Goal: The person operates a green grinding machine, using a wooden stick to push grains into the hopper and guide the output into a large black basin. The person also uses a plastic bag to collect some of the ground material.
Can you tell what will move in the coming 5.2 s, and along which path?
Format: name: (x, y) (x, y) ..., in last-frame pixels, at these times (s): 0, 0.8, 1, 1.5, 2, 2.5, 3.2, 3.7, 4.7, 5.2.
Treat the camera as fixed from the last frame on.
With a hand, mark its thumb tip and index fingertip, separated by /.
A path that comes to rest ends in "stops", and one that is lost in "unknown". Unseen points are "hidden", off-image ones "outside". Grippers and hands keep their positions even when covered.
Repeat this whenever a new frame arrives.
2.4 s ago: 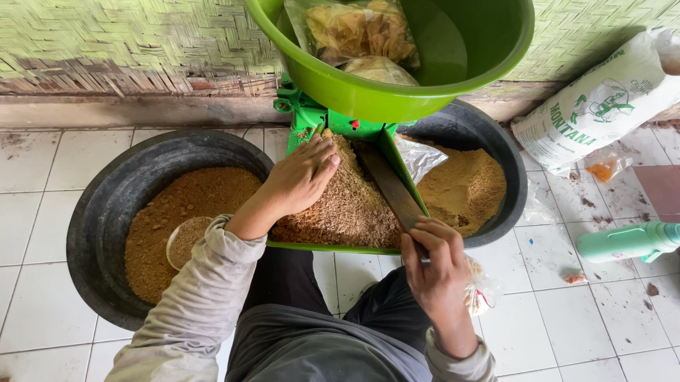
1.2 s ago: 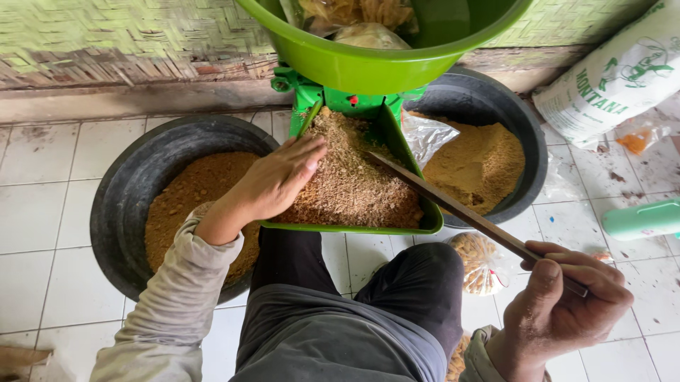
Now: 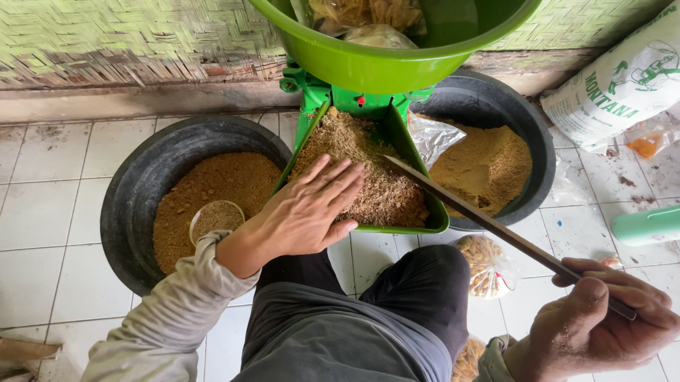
flat wooden stick: (499, 231) (508, 237) (515, 261) (421, 195) (399, 173) (412, 180) (457, 206) (177, 155) (179, 224) (175, 220)
left hand: (354, 225)/(361, 174) (321, 154)/(327, 131) (324, 156)/(330, 130) (322, 155)/(324, 132) (322, 157)/(326, 133) (316, 147)/(319, 126) (408, 192)/(423, 164) (267, 162)/(266, 151) (259, 194)/(251, 173) (258, 194)/(249, 173)
right hand: (588, 293)/(613, 293) (585, 293)/(610, 299) (592, 303)/(628, 316) (454, 236)/(476, 244) (415, 220)/(432, 222) (437, 222)/(452, 227) (479, 258)/(515, 264) (369, 120)/(370, 129) (353, 120)/(352, 124) (353, 120)/(353, 122)

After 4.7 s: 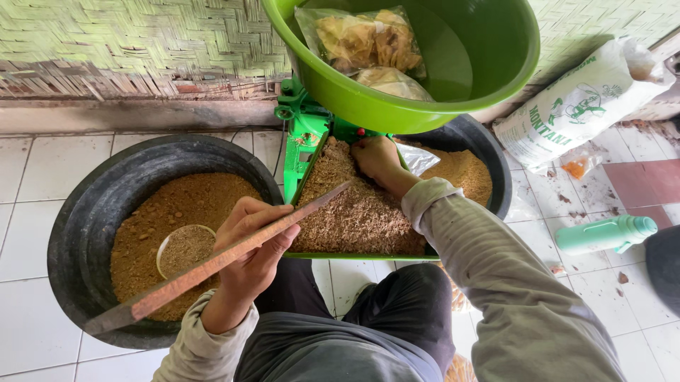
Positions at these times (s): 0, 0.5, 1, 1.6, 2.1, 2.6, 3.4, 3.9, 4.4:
flat wooden stick: (218, 261) (212, 257) (192, 258) (200, 259) (196, 255) (203, 250) (244, 227) (261, 235) (322, 214)
left hand: (295, 228)/(288, 208) (292, 227)/(286, 208) (276, 225)/(267, 207) (285, 222)/(276, 202) (286, 220)/(279, 198) (296, 221)/(289, 201) (322, 213)/(318, 202) (335, 216)/(328, 199) (383, 201)/(388, 188)
right hand: (354, 149)/(352, 152) (356, 149)/(354, 151) (370, 146)/(367, 150) (366, 156)/(364, 160) (389, 153)/(387, 157) (402, 163)/(396, 163) (409, 189)/(403, 176) (510, 253)/(509, 243) unknown

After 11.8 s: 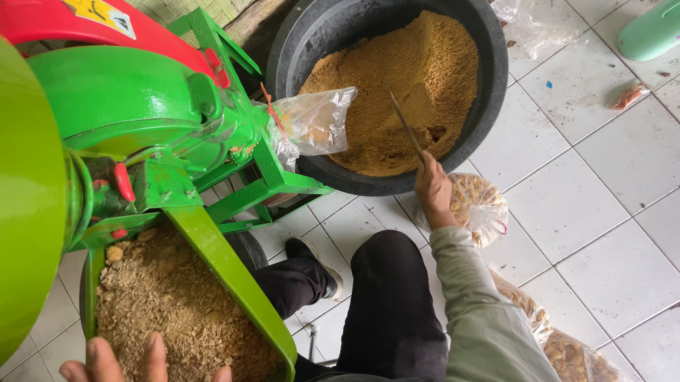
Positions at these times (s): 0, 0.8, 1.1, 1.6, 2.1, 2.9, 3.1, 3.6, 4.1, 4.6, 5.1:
flat wooden stick: (410, 133) (408, 153) (418, 159) outside outside outside outside outside outside outside outside
right hand: (420, 160)/(423, 152) (436, 187)/(435, 174) (561, 252)/(554, 237) outside outside outside outside outside outside outside outside

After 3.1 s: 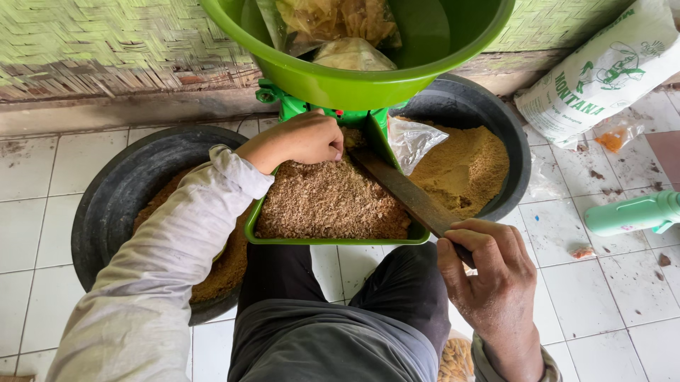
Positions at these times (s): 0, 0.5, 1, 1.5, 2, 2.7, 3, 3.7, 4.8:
flat wooden stick: (412, 199) (417, 201) (404, 192) (402, 189) (410, 189) (399, 185) (399, 182) (393, 185) (392, 186)
left hand: (336, 156)/(336, 156) (348, 134)/(347, 130) (318, 126)/(322, 118) (157, 281)/(160, 274) (163, 264)/(148, 253) (335, 125)/(307, 145) (336, 126)/(314, 146) (333, 116)/(312, 149) (316, 144)/(319, 135)
right hand: (437, 241)/(455, 236) (450, 244)/(467, 242) (427, 226)/(439, 222) (427, 225)/(439, 225) (431, 217)/(444, 219) (417, 219)/(425, 214) (420, 221)/(431, 217) (422, 221)/(430, 214) (421, 228)/(426, 219)

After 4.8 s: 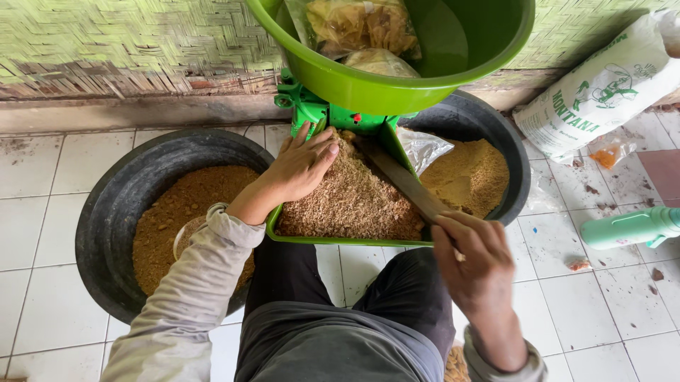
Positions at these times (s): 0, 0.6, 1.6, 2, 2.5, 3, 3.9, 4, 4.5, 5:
flat wooden stick: (409, 189) (435, 210) (417, 195) (409, 181) (415, 177) (414, 184) (419, 186) (424, 194) (421, 179) (408, 183)
left hand: (334, 150)/(334, 143) (378, 125)/(355, 148) (342, 140)/(323, 162) (344, 138)/(332, 161) (346, 130)/(322, 156) (349, 123)/(335, 145) (348, 134)/(328, 154) (347, 134)/(327, 154) (314, 164)/(326, 146) (319, 184)/(326, 157)
right hand: (436, 229)/(441, 221) (479, 255)/(491, 251) (433, 221)/(444, 216) (424, 227)/(432, 218) (444, 219)/(455, 215) (433, 224)/(444, 220) (434, 220)/(443, 215) (440, 219)/(450, 214) (448, 220)/(459, 223) (425, 220)/(434, 217)

